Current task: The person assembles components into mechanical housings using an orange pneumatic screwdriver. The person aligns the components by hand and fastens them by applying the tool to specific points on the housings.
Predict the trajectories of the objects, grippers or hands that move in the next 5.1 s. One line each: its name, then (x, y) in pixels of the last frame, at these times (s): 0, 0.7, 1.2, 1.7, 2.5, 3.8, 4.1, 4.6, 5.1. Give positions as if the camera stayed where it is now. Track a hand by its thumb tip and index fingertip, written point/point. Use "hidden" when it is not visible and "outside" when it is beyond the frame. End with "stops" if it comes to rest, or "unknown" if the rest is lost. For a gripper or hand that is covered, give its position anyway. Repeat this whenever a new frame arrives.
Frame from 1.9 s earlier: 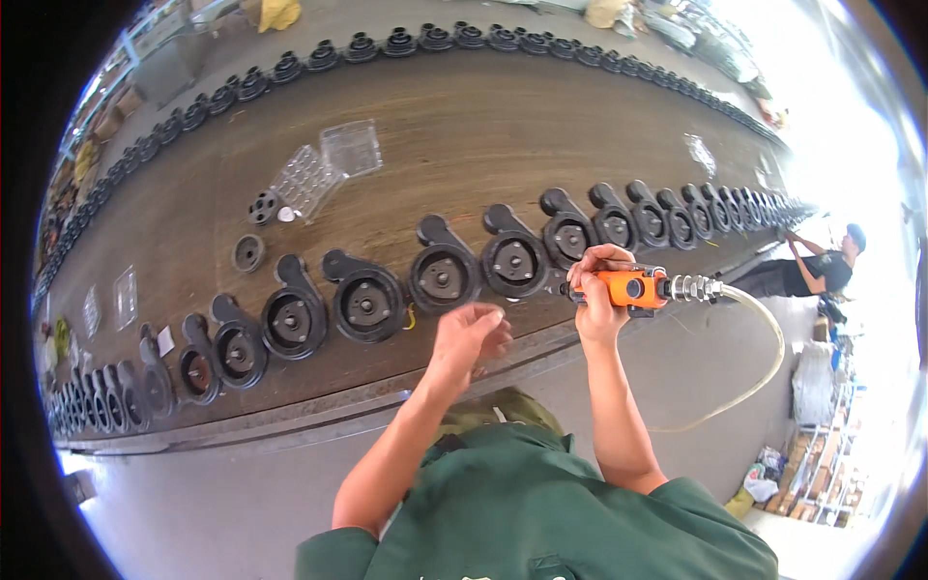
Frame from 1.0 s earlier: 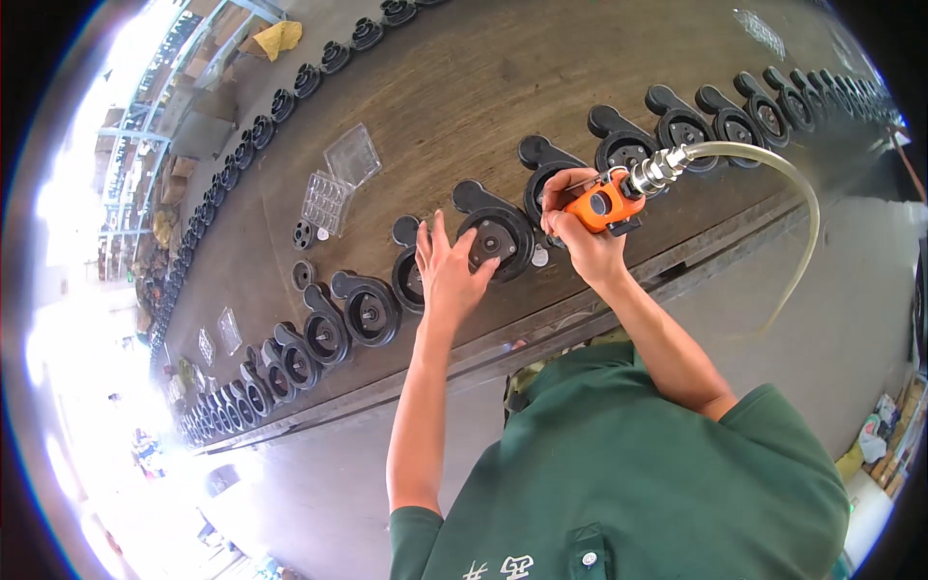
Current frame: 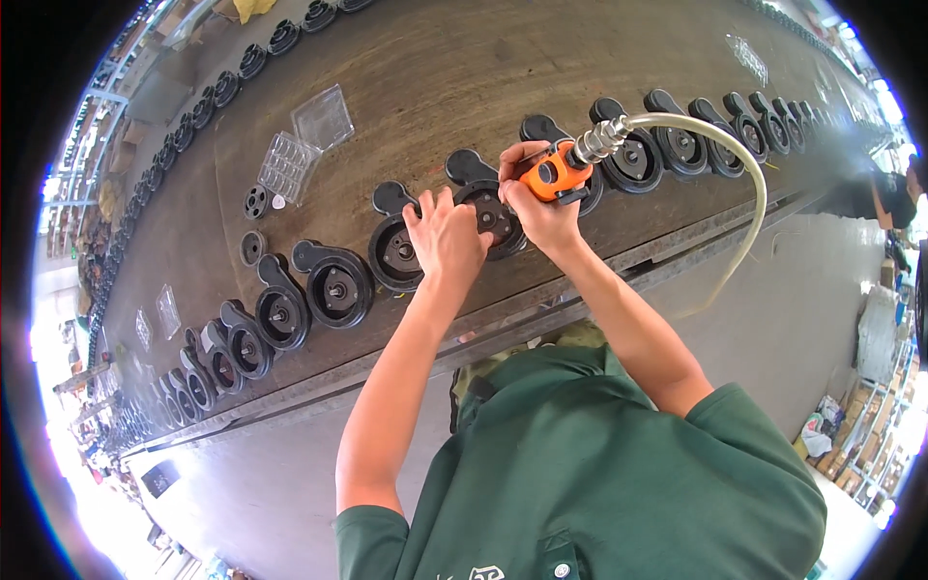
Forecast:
orange pneumatic screwdriver: (557, 173) (547, 136) (542, 135) (531, 143) (558, 170) (547, 142) (542, 138) (522, 136) (497, 161)
left hand: (487, 240)/(468, 218) (483, 239)/(469, 220) (481, 236)/(467, 224) (486, 234)/(469, 222) (484, 232)/(470, 218) (511, 253)/(507, 262) (494, 227)/(491, 229) (491, 230)/(484, 216) (495, 228)/(481, 217)
right hand: (505, 181)/(504, 161) (494, 149)/(495, 130) (491, 154)/(489, 136) (484, 165)/(478, 144) (507, 193)/(504, 174) (497, 155)/(495, 134) (493, 156)/(490, 134) (480, 163)/(477, 148) (454, 187)/(445, 166)

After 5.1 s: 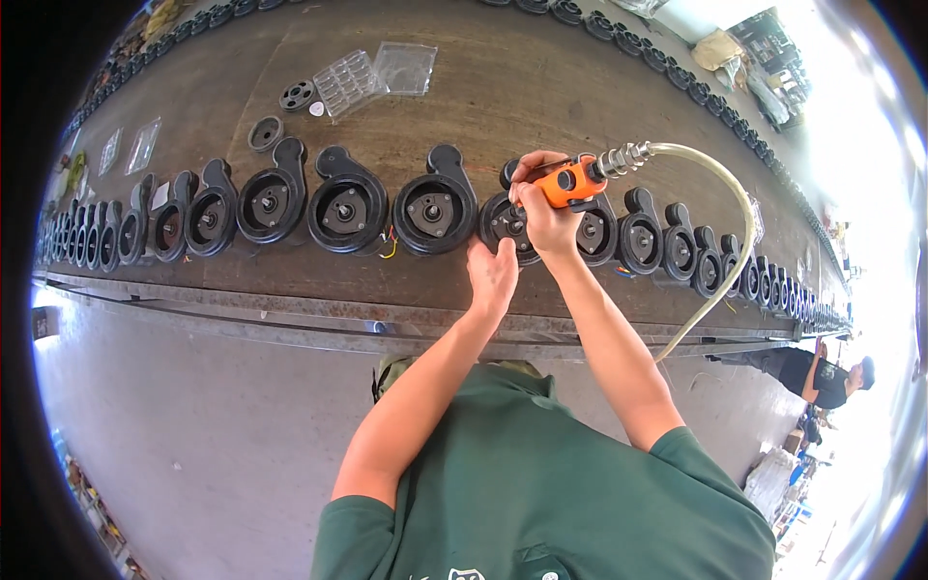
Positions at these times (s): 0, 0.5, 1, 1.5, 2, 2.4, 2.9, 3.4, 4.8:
orange pneumatic screwdriver: (571, 183) (571, 182) (547, 185) (593, 193) (602, 215) (584, 224) (673, 261) (697, 279) (675, 214)
left hand: (504, 242)/(493, 228) (506, 240)/(491, 226) (507, 240)/(491, 226) (507, 234)/(494, 221) (505, 235)/(500, 221) (504, 238)/(494, 222) (529, 281)/(531, 287) (566, 242)/(583, 213) (564, 244)/(559, 223)
right hand: (523, 182)/(529, 161) (521, 183)/(528, 164) (503, 192)/(506, 178) (539, 190)/(545, 171) (555, 211)/(561, 192) (540, 224)/(546, 206) (628, 231)/(646, 212) (669, 254)/(683, 245) (643, 196)/(653, 188)

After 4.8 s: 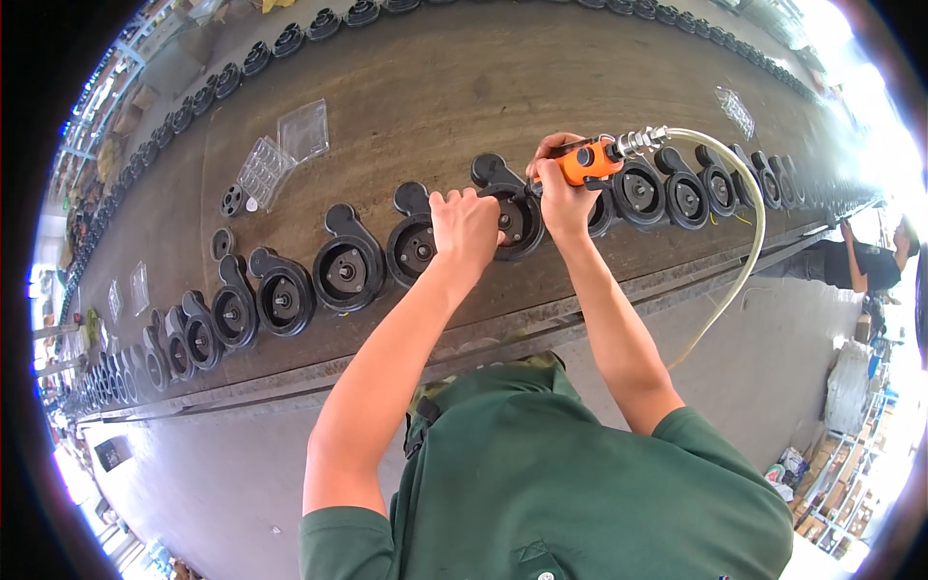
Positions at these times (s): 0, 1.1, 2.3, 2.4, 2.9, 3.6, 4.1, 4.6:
orange pneumatic screwdriver: (589, 161) (587, 165) (576, 199) (573, 198) (584, 154) (580, 151) (557, 150) (548, 166)
left hand: (497, 238)/(483, 219) (500, 235)/(485, 220) (497, 233)/(483, 217) (499, 233)/(485, 216) (545, 288)/(525, 285) (518, 234)/(521, 249) (520, 233)/(519, 237) (523, 229)/(498, 238)
right hand: (541, 158)/(548, 143) (535, 169)/(539, 149) (529, 203)/(534, 189) (524, 204)/(529, 187) (535, 159)/(539, 139) (531, 159)/(533, 140) (515, 163)/(516, 150) (496, 178)/(495, 155)

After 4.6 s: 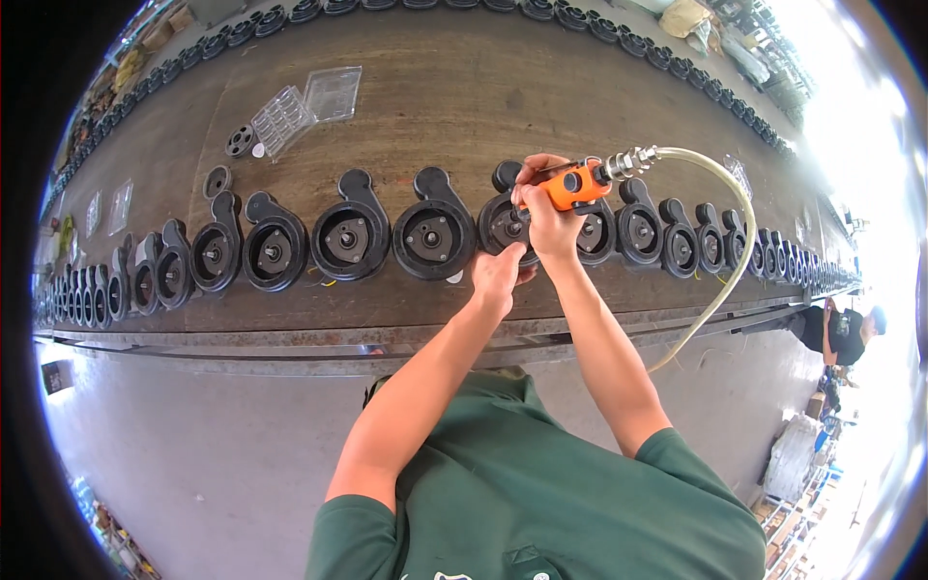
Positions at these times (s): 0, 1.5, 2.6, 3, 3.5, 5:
orange pneumatic screwdriver: (577, 186) (546, 183) (612, 223) (583, 249) (588, 216) (713, 274)
left hand: (528, 241)/(497, 246) (525, 236)/(521, 244) (516, 246)/(526, 250) (517, 249)/(527, 252) (522, 238)/(527, 244) (560, 233)/(564, 208)
right hand: (526, 184)/(532, 163) (501, 190)/(502, 177) (565, 215)/(574, 196) (540, 235)/(548, 219) (544, 213)/(556, 195) (686, 264)/(689, 248)

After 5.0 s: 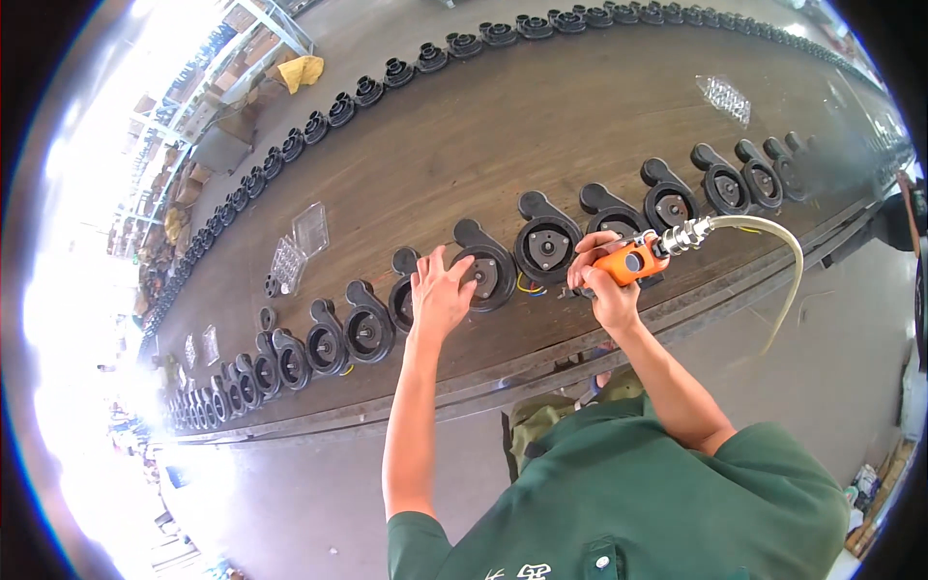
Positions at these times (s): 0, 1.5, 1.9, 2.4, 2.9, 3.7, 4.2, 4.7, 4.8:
orange pneumatic screwdriver: (632, 261) (528, 205) (515, 207) (524, 215) (540, 232) (536, 243) (535, 234) (528, 205) (527, 205)
left hand: (472, 285)/(469, 261) (490, 290)/(479, 274) (490, 289)/(480, 273) (489, 288)/(478, 275) (487, 285)/(476, 276) (487, 285)/(478, 275) (486, 282)/(472, 269) (503, 287)/(501, 288) (502, 285)/(501, 285)
right hand: (581, 269)/(580, 248) (490, 219)/(489, 205) (478, 225)/(479, 213) (486, 236)/(485, 219) (500, 253)/(498, 236) (497, 261)/(496, 247) (496, 248)/(493, 230) (495, 223)/(488, 208) (492, 223)/(487, 210)

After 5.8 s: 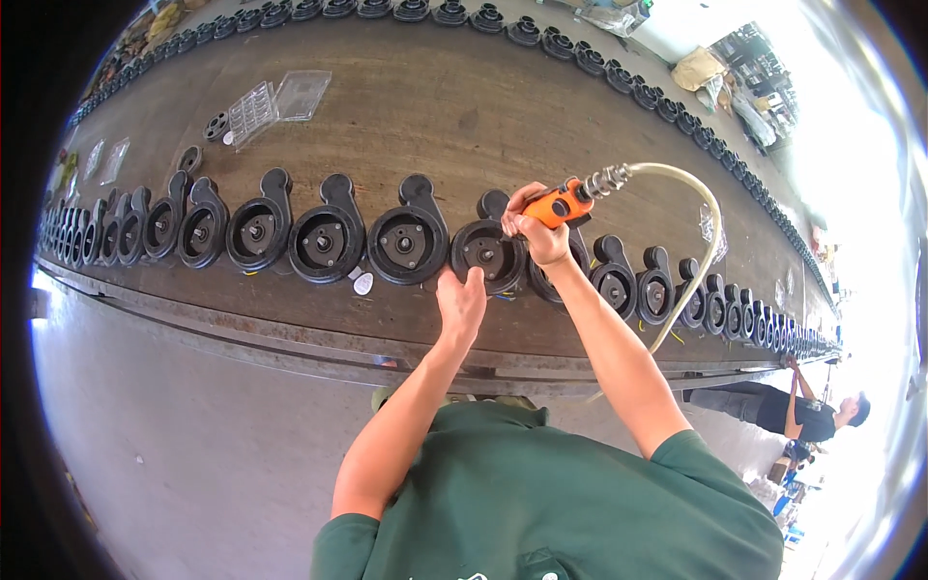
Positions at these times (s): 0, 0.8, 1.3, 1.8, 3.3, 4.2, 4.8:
orange pneumatic screwdriver: (558, 206) (548, 200) (541, 200) (541, 204) (543, 201) (522, 206) (538, 210)
right hand: (516, 219)/(515, 205) (502, 206)/(500, 188) (497, 208)/(495, 191) (495, 210)/(495, 193) (496, 208)/(496, 191) (475, 219)/(479, 203) (485, 217)/(490, 196)

